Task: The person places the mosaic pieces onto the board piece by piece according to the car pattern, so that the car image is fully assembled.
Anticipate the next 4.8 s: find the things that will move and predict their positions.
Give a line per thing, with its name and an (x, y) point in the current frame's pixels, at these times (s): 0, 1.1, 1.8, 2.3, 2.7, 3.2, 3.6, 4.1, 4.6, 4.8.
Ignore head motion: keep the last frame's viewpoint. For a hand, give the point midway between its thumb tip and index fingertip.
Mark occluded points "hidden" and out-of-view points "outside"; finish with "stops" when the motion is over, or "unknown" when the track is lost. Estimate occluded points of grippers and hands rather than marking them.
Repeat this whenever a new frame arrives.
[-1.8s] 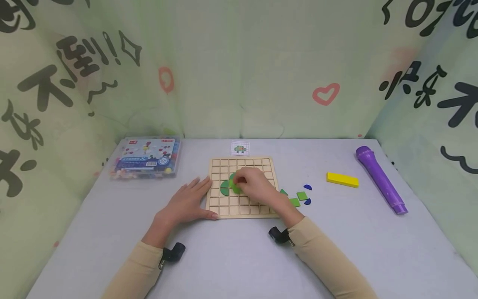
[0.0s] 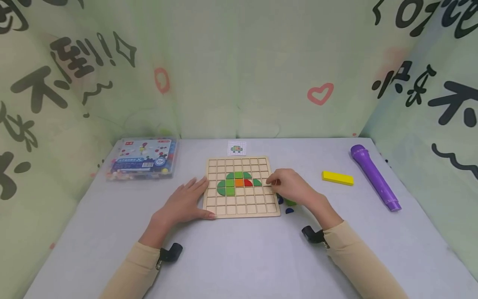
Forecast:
light green square tile: (291, 203) (284, 194) (253, 190) (240, 191) stops
light green square tile: (299, 194) (299, 194) (299, 194) (299, 194) (299, 194) (298, 195) (298, 195) (298, 195) (290, 185) (283, 184)
right hand: (274, 185) (291, 192) (260, 187) (247, 186) (248, 192) (264, 188) (289, 188) (301, 194) (295, 185) (287, 183)

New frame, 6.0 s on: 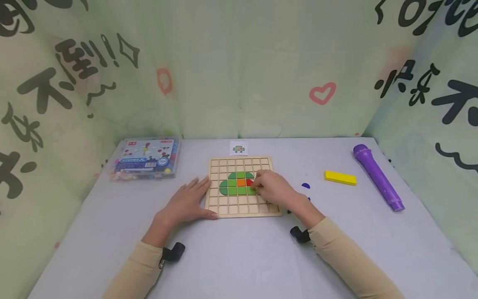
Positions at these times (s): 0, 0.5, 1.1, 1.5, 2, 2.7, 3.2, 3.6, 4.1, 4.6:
dark green quarter-circle tile: hidden hidden (280, 192) (281, 189) (264, 190) (264, 192) (260, 191) stops
right hand: (259, 189) (272, 188) (286, 191) (290, 189) (270, 189) (271, 190) (265, 188) (265, 189) (278, 190) (289, 203)

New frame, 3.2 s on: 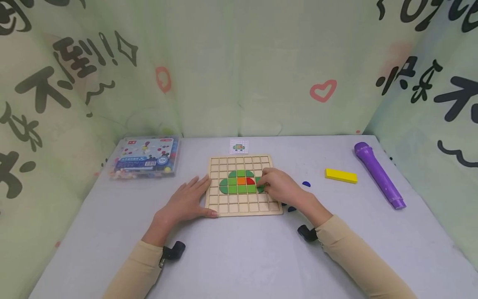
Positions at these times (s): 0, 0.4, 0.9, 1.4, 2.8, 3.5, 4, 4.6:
blue semicircle tile: (285, 203) (285, 203) (285, 203) (285, 203) (252, 200) stops
right hand: (265, 187) (266, 188) (279, 188) (289, 201) (258, 198) (259, 198) (278, 198) (298, 209)

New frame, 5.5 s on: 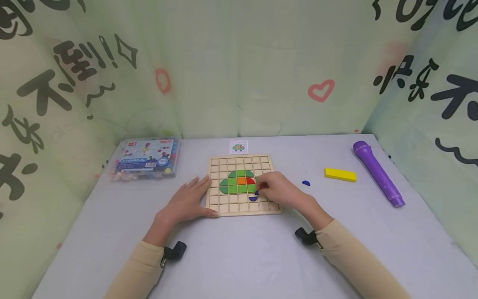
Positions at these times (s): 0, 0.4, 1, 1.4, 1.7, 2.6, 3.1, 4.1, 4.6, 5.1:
blue semicircle tile: (307, 198) (307, 198) (307, 198) hidden hidden (304, 196) (280, 191) (235, 198) stops
right hand: (265, 191) (257, 192) (259, 193) (276, 190) (295, 188) (308, 195) (286, 189) (241, 196) (239, 198) (246, 194)

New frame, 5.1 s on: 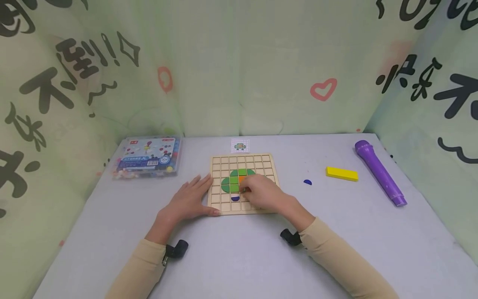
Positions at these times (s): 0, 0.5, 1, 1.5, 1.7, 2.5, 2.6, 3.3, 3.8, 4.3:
blue semicircle tile: (308, 182) (308, 182) (307, 181) (306, 181) (306, 182) (277, 183) (272, 184) (236, 193) stops
right hand: (248, 193) (269, 185) (294, 178) (310, 178) (311, 181) (284, 182) (278, 183) (245, 191) (241, 192) (242, 194)

